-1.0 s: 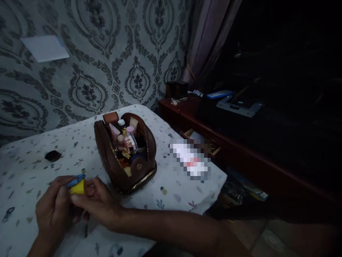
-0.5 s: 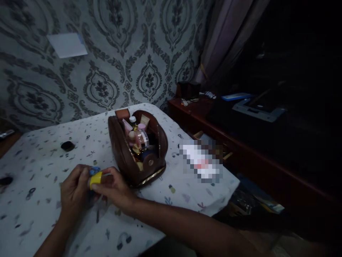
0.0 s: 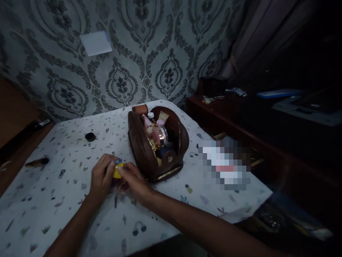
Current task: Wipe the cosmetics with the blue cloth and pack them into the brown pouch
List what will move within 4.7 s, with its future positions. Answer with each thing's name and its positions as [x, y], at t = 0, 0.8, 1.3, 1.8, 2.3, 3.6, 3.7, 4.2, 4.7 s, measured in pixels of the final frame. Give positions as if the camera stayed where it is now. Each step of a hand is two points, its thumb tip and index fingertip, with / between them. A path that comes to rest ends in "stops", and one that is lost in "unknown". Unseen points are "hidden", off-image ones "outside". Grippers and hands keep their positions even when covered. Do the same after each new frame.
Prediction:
blue cloth: [117, 163] [117, 164] [110, 185] [104, 174] [103, 182] [96, 184] [96, 184] [102, 192] hidden
jar with yellow lid: [118, 172] [117, 174] [115, 169] [115, 166] [111, 170] [111, 175] [112, 174] [112, 180] [106, 182]
left hand: [113, 161]/[119, 164] [115, 162]/[118, 164] [108, 153]/[117, 160] [101, 176]/[107, 150] [105, 167]/[107, 161] [101, 165]/[109, 165] [101, 165]/[110, 164] [105, 162]/[115, 166] unknown
right hand: [117, 167]/[120, 168] [119, 161]/[114, 178] [109, 178]/[117, 167] [112, 168]/[118, 163] [106, 175]/[110, 167] [103, 187]/[113, 163] [104, 186]/[112, 162] [106, 186]/[111, 169] [105, 193]/[103, 172]

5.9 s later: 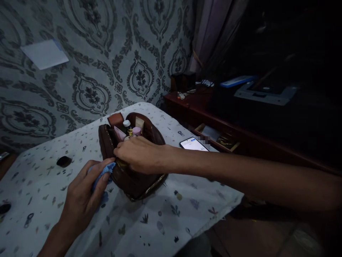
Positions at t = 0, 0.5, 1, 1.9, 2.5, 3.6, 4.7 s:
blue cloth: [104, 173] [104, 175] [105, 180] [97, 179] [60, 166] [64, 179] [82, 205]
small jar with black lid: [64, 162] [64, 162] [64, 162] [64, 162] [64, 162] [72, 166] [99, 198]
left hand: [106, 174]/[113, 162] [106, 174]/[113, 161] [104, 176]/[113, 163] [98, 178]/[102, 166] [60, 167]/[61, 163] [66, 166]/[64, 163] [83, 199]/[88, 192]
right hand: [130, 156]/[123, 160] [126, 155]/[121, 157] [128, 154]/[123, 160] [133, 161]/[126, 166] [79, 241]/[76, 248] [74, 240]/[81, 237] [96, 215]/[88, 196]

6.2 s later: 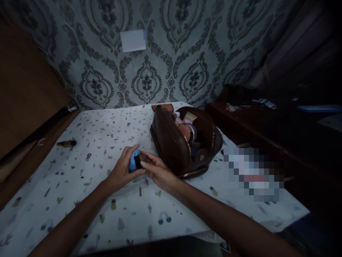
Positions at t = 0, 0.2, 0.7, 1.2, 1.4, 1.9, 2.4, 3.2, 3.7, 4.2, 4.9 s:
blue cloth: [133, 161] [133, 161] [131, 168] [125, 158] [137, 171] [134, 172] [134, 175] [134, 170] hidden hidden [181, 163]
small jar with black lid: [139, 161] [139, 160] [140, 157] [142, 155] [144, 163] [143, 168] [143, 166] [144, 165] [154, 173] [220, 155] [213, 146]
left hand: [144, 166]/[141, 147] [142, 166]/[140, 150] [138, 161]/[138, 161] [128, 153]/[132, 147] [138, 165]/[142, 153] [138, 161]/[139, 160] [137, 159]/[140, 160] [134, 156]/[134, 153] unknown
right hand: [141, 163]/[138, 152] [143, 158]/[139, 159] [143, 160]/[144, 156] [145, 157]/[147, 156] [143, 159]/[144, 164] [140, 165]/[141, 166] [132, 181]/[140, 166] [138, 181]/[139, 159] [149, 194]/[151, 164] [213, 171]/[209, 143] [203, 154]/[204, 139]

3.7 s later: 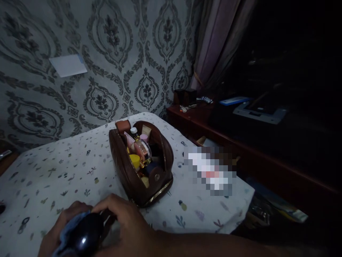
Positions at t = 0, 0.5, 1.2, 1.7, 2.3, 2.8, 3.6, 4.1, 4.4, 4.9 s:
blue cloth: hidden hidden [127, 199] [127, 197] [128, 194] [126, 192] [99, 209] [4, 217] outside [32, 211]
small jar with black lid: [90, 232] [145, 190] [153, 168] [158, 178] [154, 170] [144, 172] hidden hidden hidden hidden
gold and black cosmetic bottle: outside outside outside outside outside outside outside outside outside [43, 201]
right hand: outside/[89, 216] [140, 215]/[134, 177] [146, 179]/[146, 161] [151, 195]/[149, 170] [152, 180]/[147, 166] [149, 178]/[143, 176] [148, 173]/[144, 172] unknown

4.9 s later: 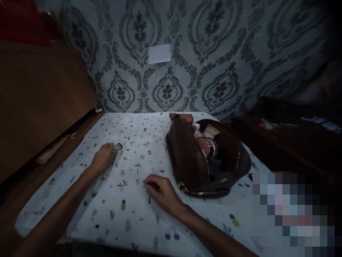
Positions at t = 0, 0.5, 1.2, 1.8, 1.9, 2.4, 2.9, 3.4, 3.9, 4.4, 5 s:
blue cloth: [114, 151] [118, 160] [103, 155] [128, 162] [128, 162] [151, 164] [146, 162] [142, 163] [143, 168] [140, 167] [137, 165]
gold and black cosmetic bottle: [118, 148] [132, 155] [124, 152] [144, 167] [144, 167] [151, 171] [149, 169] [148, 167] stops
left hand: [115, 152]/[114, 152] [122, 147]/[118, 149] [108, 155]/[105, 152] [122, 167]/[127, 161] [126, 167]/[129, 164] [148, 167]/[148, 168] [143, 162]/[143, 164] [138, 161]/[141, 159] [140, 165]/[141, 168] [136, 163]/[141, 162] [135, 167]/[140, 159]
right hand: [147, 186]/[142, 186] [147, 182]/[143, 182] [119, 164]/[119, 163] [148, 174]/[148, 167] [149, 175]/[149, 167] [149, 174]/[149, 171] [149, 174]/[149, 169] [148, 171]/[149, 167] [148, 169]/[148, 167] [149, 167]/[150, 168] [147, 169]/[148, 165]

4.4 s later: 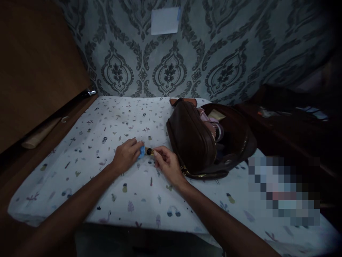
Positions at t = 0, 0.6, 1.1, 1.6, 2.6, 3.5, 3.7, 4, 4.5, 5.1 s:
blue cloth: [142, 151] [138, 149] [139, 151] [141, 155] [143, 156] [146, 157] [145, 156] [141, 154] [138, 164] [136, 165]
gold and black cosmetic bottle: [149, 151] [149, 150] [151, 151] [153, 150] [153, 146] [155, 149] [153, 150] [151, 150] [152, 161] [147, 161]
left hand: [138, 147]/[142, 147] [136, 152]/[142, 144] [140, 156]/[145, 143] [146, 153]/[145, 150] [146, 153]/[145, 150] [155, 160]/[150, 150] [154, 158]/[147, 148] [148, 151]/[143, 139] [146, 152]/[144, 158] [143, 148]/[138, 158]
right hand: [153, 151]/[152, 153] [151, 153]/[151, 149] [153, 150]/[153, 150] [154, 149]/[154, 149] [151, 154]/[149, 148] [153, 159]/[156, 153] [152, 159]/[154, 153] [150, 160]/[149, 155] [145, 163]/[142, 159] [143, 167]/[148, 163]

